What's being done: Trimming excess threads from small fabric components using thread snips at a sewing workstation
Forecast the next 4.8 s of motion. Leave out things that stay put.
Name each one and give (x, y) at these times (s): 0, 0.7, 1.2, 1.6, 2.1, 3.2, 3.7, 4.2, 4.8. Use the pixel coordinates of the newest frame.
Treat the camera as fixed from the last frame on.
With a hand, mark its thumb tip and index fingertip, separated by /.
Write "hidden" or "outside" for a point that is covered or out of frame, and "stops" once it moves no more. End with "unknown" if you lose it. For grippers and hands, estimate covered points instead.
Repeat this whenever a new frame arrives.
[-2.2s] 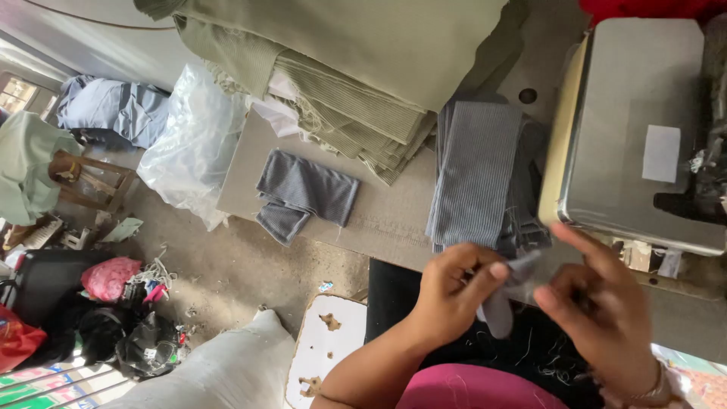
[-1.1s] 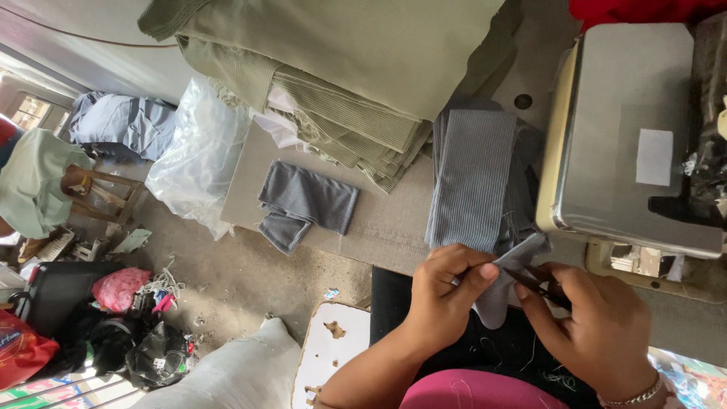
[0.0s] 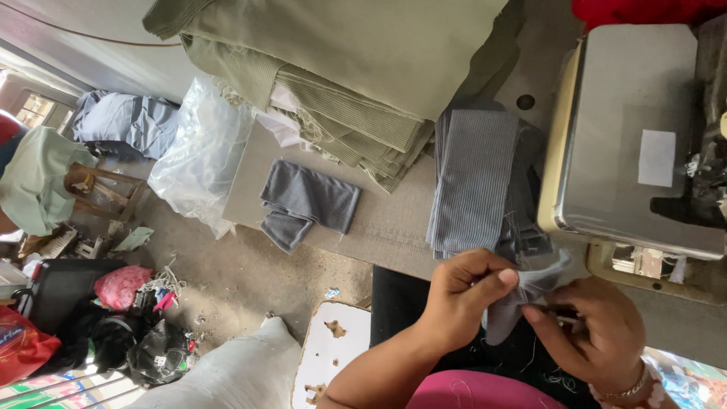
dark metal thread snips: (562, 311) (666, 276) (549, 291) (547, 289) (568, 308) (535, 312) (703, 334) (660, 321) (601, 316)
gray ribbed fabric cuff: (519, 295) (541, 297) (506, 282) (503, 280) (507, 292) (498, 287) (333, 282) (437, 306) (535, 328)
left hand: (511, 273)/(511, 282) (517, 291)/(517, 283) (499, 267)/(502, 270) (499, 268)/(502, 269) (502, 269)/(499, 276) (485, 267)/(486, 276) (303, 307)/(317, 298) unknown
right hand: (530, 311)/(548, 299) (597, 284)/(615, 270) (527, 291)/(541, 273) (529, 289)/(542, 272) (533, 303)/(549, 282) (516, 314)/(534, 307) (651, 326)/(653, 320) (620, 287)/(609, 269) (556, 305)/(565, 315)

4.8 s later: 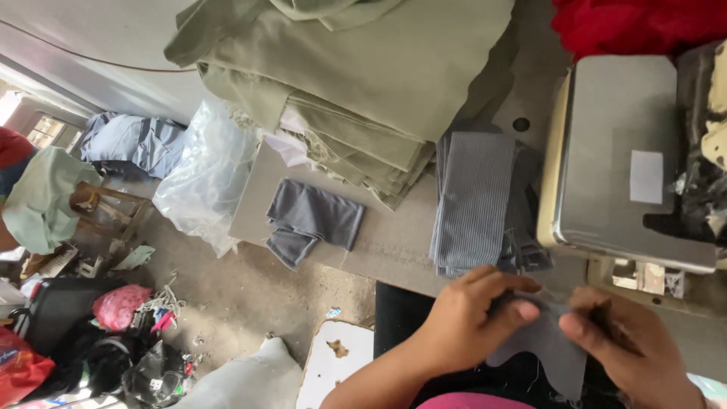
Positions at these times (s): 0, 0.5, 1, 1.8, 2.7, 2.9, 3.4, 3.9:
dark metal thread snips: (610, 326) (580, 310) (572, 335) (543, 311) (585, 301) (599, 331) (565, 315) (554, 312)
gray ribbed fabric cuff: (545, 339) (501, 299) (503, 299) (509, 303) (516, 323) (505, 311) (501, 317) (498, 320)
left hand: (534, 311)/(535, 289) (490, 275)/(491, 286) (487, 274)/(491, 285) (498, 283)/(499, 295) (505, 304)/(503, 298) stops
right hand: (564, 316)/(573, 326) (554, 312)/(571, 280) (538, 320)/(561, 293) (528, 308)/(540, 279) (544, 301)/(549, 294) (549, 311)/(552, 290) (531, 305)/(524, 307) (525, 310)/(516, 291)

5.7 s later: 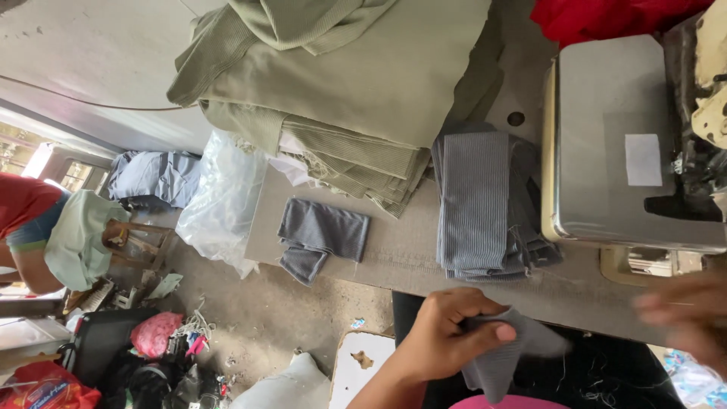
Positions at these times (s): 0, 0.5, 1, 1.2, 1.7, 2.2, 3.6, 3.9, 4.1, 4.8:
dark metal thread snips: hidden (601, 286) (586, 299) (567, 296) (557, 293) (557, 293) (662, 346) (679, 333) (600, 316) (618, 305)
gray ribbed fabric cuff: (508, 350) (506, 314) (507, 301) (506, 303) (503, 303) (507, 303) (551, 300) (531, 290) (528, 292) (536, 300)
left hand: (510, 331)/(504, 319) (502, 345)/(500, 286) (497, 286)/(484, 292) (494, 278)/(479, 300) (494, 280)/(492, 296) (499, 282)/(495, 296) (550, 290)/(533, 286) (526, 274)/(523, 277) (526, 280)/(512, 291) (539, 291)/(528, 287)
right hand: (678, 333)/(649, 320) (549, 302)/(545, 285) (552, 304)/(569, 256) (547, 307)/(560, 273) (537, 300)/(553, 276) (539, 299)/(553, 279) (635, 308)/(678, 365) (614, 311)/(616, 287) (548, 295)/(550, 275) (579, 302)/(566, 312)

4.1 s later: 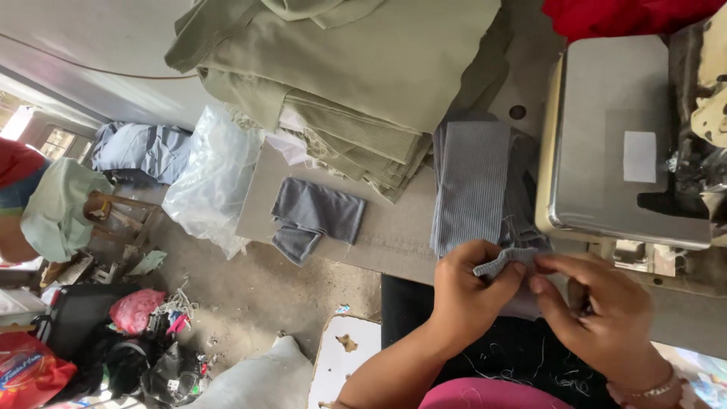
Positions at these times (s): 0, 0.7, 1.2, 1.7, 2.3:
dark metal thread snips: (584, 301) (603, 291) (635, 296) (681, 323) (580, 326)
gray ribbed fabric cuff: (517, 276) (524, 285) (531, 295) (520, 279) (518, 278)
left hand: (517, 265)/(502, 275) (527, 277)/(517, 273) (535, 286)/(497, 294) (499, 260)/(486, 277) (478, 273)/(467, 284)
right hand: (536, 280)/(540, 261) (566, 286)/(552, 296) (590, 291)/(586, 305) (631, 304)/(625, 312) (552, 293)/(553, 287)

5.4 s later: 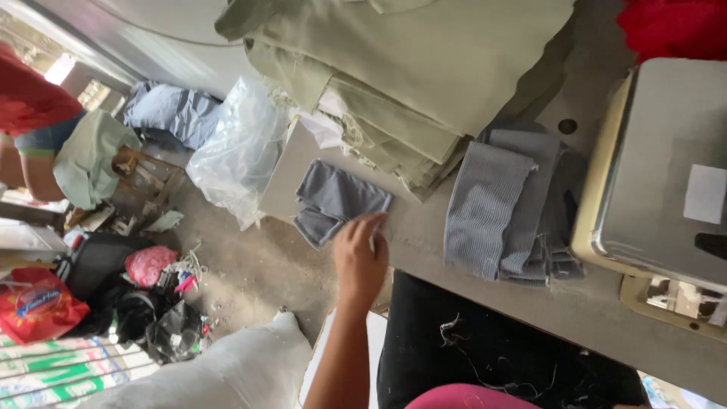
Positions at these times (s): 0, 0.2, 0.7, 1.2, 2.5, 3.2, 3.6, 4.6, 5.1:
dark metal thread snips: hidden (576, 383) (578, 341) (600, 330) (567, 307) (599, 314) (575, 309) (588, 320) (583, 318)
gray ribbed fabric cuff: (345, 193) (342, 191) (494, 283) (515, 320) (531, 298) (542, 304) (540, 301) (549, 302) (547, 304)
left hand: (375, 235)/(385, 217) (374, 218)/(374, 210) (418, 260)/(407, 244) (490, 319)/(510, 255) (531, 283)/(524, 289) (533, 284)/(527, 289) (532, 282)/(525, 291) (537, 287)/(534, 293) (538, 291)/(539, 290)
right hand: outside/(599, 407) (547, 387)/(528, 342) (533, 334)/(539, 322) (552, 315)/(556, 308) (554, 314)/(568, 289) (567, 315)/(597, 282) (557, 313)/(574, 299) stops

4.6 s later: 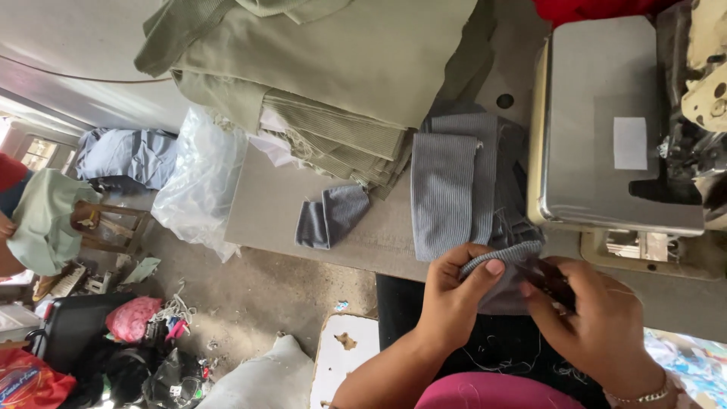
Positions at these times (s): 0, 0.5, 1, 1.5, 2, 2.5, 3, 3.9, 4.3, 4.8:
dark metal thread snips: (552, 284) (548, 283) (604, 339) (587, 279) (558, 294) (550, 285) (558, 284) (575, 291) (571, 299) (598, 290)
gray ribbed fabric cuff: (507, 275) (504, 278) (538, 286) (522, 288) (512, 276) (510, 276) (519, 284) (513, 278) (513, 272) (517, 292)
left hand: (498, 262)/(497, 268) (499, 266)/(501, 265) (526, 272)/(524, 274) (505, 268)/(508, 268) (495, 262)/(496, 264) (502, 267)/(503, 269) (521, 277)/(517, 277) (514, 271)/(511, 267) (510, 274)/(506, 269) (530, 281)/(520, 279)
right hand: (529, 288)/(544, 268) (524, 287)/(541, 265) (571, 319)/(596, 312) (549, 275)/(573, 244) (532, 294)/(553, 272) (529, 286)/(541, 265) (533, 291)/(544, 272) (545, 274)/(540, 272) (535, 277)/(535, 260) (559, 295)/(554, 300)

